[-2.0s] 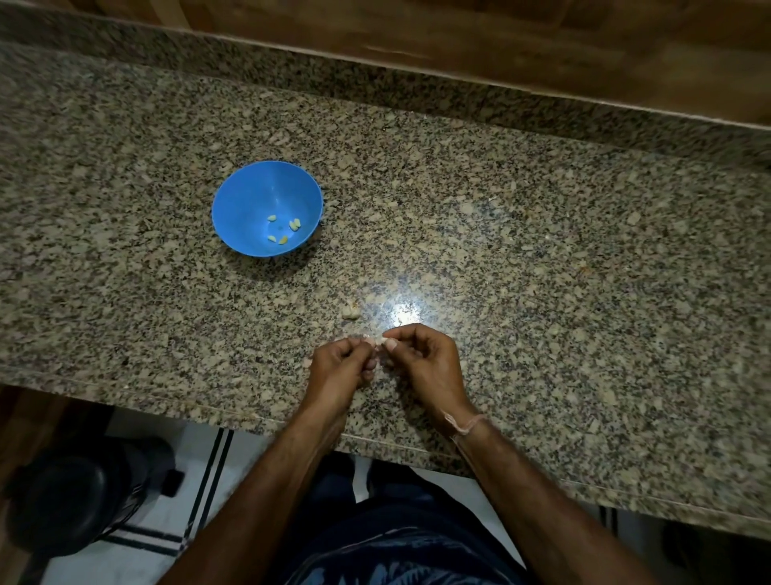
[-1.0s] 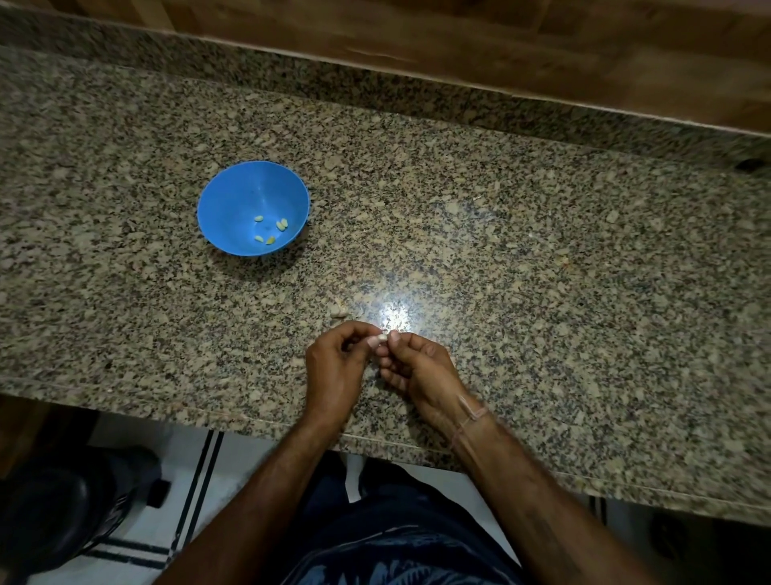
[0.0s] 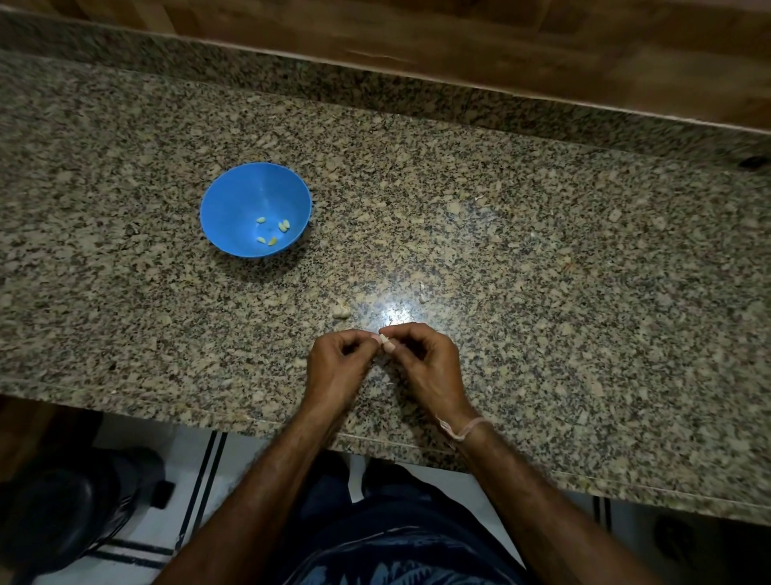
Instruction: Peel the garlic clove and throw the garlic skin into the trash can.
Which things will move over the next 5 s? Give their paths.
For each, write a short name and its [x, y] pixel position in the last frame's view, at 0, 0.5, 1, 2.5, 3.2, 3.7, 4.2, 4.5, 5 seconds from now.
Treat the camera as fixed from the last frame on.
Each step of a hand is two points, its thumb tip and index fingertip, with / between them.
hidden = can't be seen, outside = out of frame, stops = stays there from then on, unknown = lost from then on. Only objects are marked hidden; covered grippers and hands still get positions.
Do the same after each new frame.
small garlic clove: [383, 341] [387, 338] [390, 337] [349, 327] [314, 330] stops
garlic skin scraps: hidden hidden hidden [400, 336] [436, 369] [436, 369] [436, 369] [419, 365] [391, 359]
left hand: [379, 337]/[385, 338] [386, 333]/[392, 337] [385, 335]/[391, 336] [344, 328]/[345, 321] [423, 326]/[414, 302] [413, 308]/[417, 314] [377, 348]/[379, 352] [381, 350]/[381, 355] [368, 356]/[366, 359]
right hand: [389, 341]/[387, 332] [394, 337]/[388, 330] [400, 335]/[393, 330] [399, 337]/[400, 336] [466, 333]/[467, 311] [448, 311]/[444, 282] [449, 350]/[439, 322] [420, 364]/[412, 334] [402, 357]/[395, 359]

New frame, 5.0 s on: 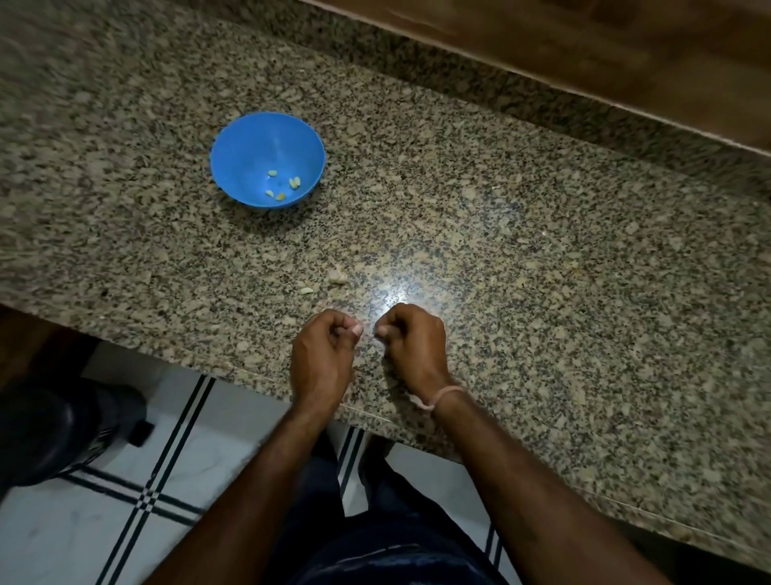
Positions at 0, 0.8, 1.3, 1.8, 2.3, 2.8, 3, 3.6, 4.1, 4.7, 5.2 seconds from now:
small garlic clove: [306, 291] [306, 291] [306, 291] [306, 291] [306, 291] [306, 291] [306, 291] [306, 291] [306, 291] [275, 190] [271, 179]
garlic skin scraps: [379, 333] outside outside outside hidden hidden hidden hidden hidden hidden hidden
left hand: [357, 325]/[354, 328] outside outside outside [2, 453]/[20, 452] outside outside [103, 380]/[98, 342] [298, 299]/[296, 278] [269, 185]/[263, 182] [336, 279]/[345, 260]
right hand: [391, 332]/[383, 332] outside outside outside [30, 425]/[23, 427] outside outside [149, 375]/[163, 351] [348, 307]/[354, 250] [343, 307]/[359, 232] [338, 297]/[360, 230]

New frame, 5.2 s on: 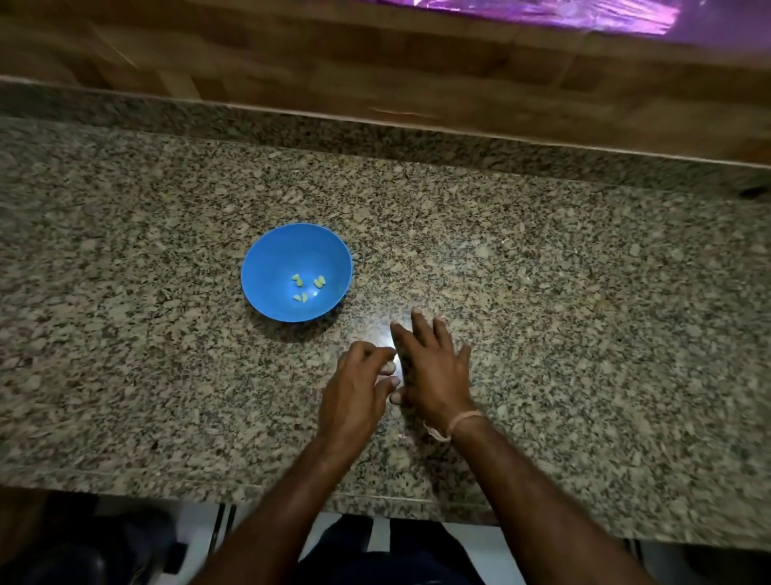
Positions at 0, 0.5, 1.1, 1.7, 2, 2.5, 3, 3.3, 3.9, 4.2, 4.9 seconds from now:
partial garlic bulb: [387, 367] [414, 370] [434, 376] [436, 387] [436, 395] [429, 397] [403, 386] [389, 369] stops
plump garlic clove: hidden hidden hidden hidden hidden hidden [431, 393] [432, 407] stops
left hand: [391, 373]/[395, 352] [413, 367]/[426, 365] [438, 379]/[432, 361] [442, 395]/[435, 376] [439, 395]/[435, 383] [434, 404]/[432, 394] [413, 388]/[411, 377] [397, 380]/[397, 351] [403, 413]/[378, 394] [406, 415]/[402, 404] [427, 411]/[428, 407]
right hand: [393, 386]/[398, 316] [423, 381]/[421, 357] [449, 380]/[445, 365] [449, 389]/[439, 379] [449, 394]/[439, 387] [437, 399]/[435, 392] [429, 396]/[434, 396] [431, 410]/[435, 410] [436, 400]/[426, 403] [428, 404]/[431, 407] [436, 414]/[431, 411]

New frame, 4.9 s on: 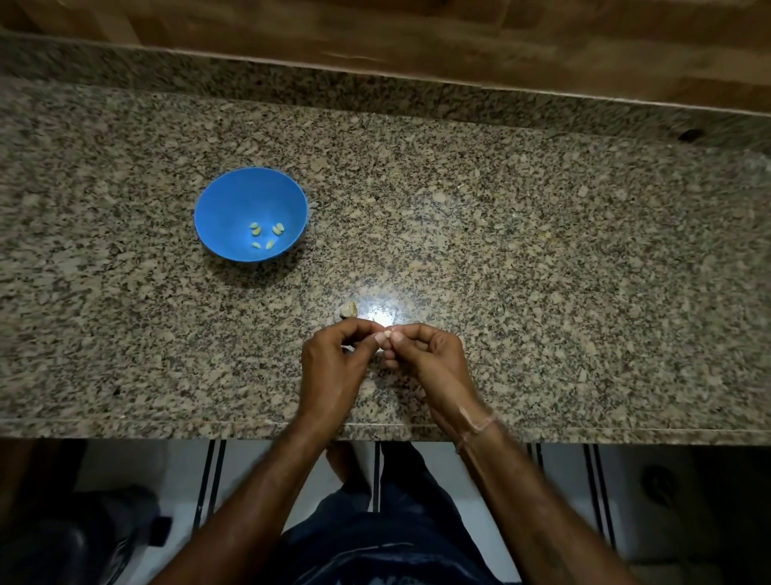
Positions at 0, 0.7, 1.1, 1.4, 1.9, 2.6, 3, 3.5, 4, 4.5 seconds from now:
plump garlic clove: [387, 334] [388, 335] [390, 336] [391, 331] [389, 335] [390, 333] [390, 331] [378, 332] [371, 332] [396, 326]
left hand: [382, 333]/[383, 330] [385, 330]/[390, 332] [388, 335]/[392, 348] [384, 323]/[395, 337] [383, 332]/[395, 349] [384, 325]/[385, 337] [384, 325]/[386, 341] [367, 320]/[370, 341] [357, 321]/[361, 336] [390, 325]/[388, 326]
right hand: [392, 337]/[387, 336] [394, 326]/[403, 351] [396, 328]/[400, 351] [394, 327]/[397, 351] [394, 331]/[394, 353] [393, 327]/[395, 342] [393, 325]/[395, 336] [382, 329]/[378, 325] [374, 344]/[372, 326] [399, 335]/[399, 323]

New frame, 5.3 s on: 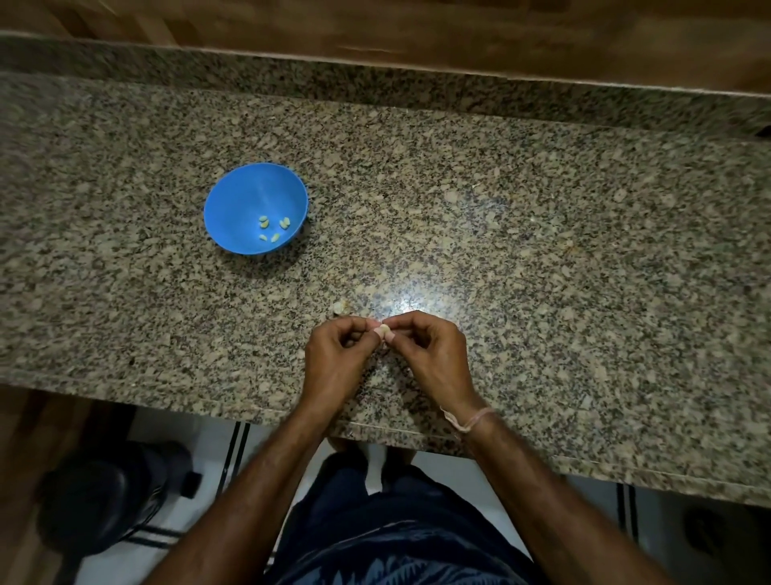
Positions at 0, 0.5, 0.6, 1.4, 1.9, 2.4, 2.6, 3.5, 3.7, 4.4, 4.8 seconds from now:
left hand: [381, 329]/[382, 325] [383, 329]/[385, 327] [382, 326]/[385, 328] [378, 324]/[379, 323] [382, 330]/[382, 332] [367, 333]/[374, 328] [379, 328]/[386, 325] [381, 329]/[382, 331] [384, 324]/[386, 332] [385, 333]/[394, 347] [383, 330]/[391, 344]
right hand: [387, 333]/[386, 325] [391, 332]/[389, 323] [391, 330]/[389, 322] [385, 328]/[386, 323] [383, 337]/[385, 327] [395, 331]/[394, 321] [393, 333]/[396, 326] [392, 331]/[391, 337] [395, 321]/[394, 340] [391, 315]/[403, 343] [391, 313]/[399, 344]

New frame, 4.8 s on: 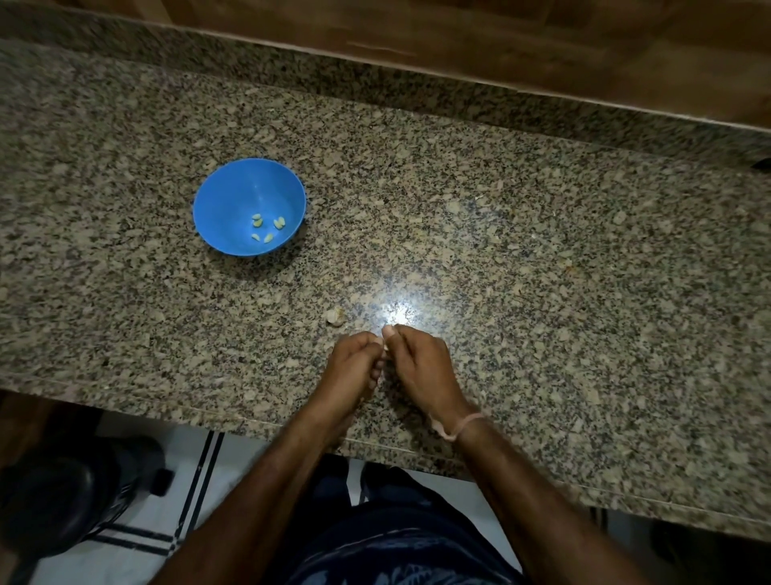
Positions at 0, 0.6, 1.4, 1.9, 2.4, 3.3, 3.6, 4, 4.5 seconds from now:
plump garlic clove: [384, 344] [386, 346] [382, 342] [371, 345] [368, 336] [375, 345] [385, 344] [385, 339] [383, 331]
left hand: [378, 343]/[386, 359] [376, 341]/[377, 359] [374, 338]/[383, 358] [364, 340]/[370, 352] [357, 339]/[366, 342] [367, 347]/[380, 349] [371, 339]/[376, 338] [382, 338]/[381, 333] [374, 334]/[377, 331]
right hand: [388, 327]/[395, 361] [385, 334]/[392, 370] [386, 335]/[380, 357] [380, 346]/[373, 345] [378, 342]/[379, 328] [380, 348]/[379, 344] [393, 341]/[386, 343] [392, 342]/[390, 337] [389, 336]/[384, 330]

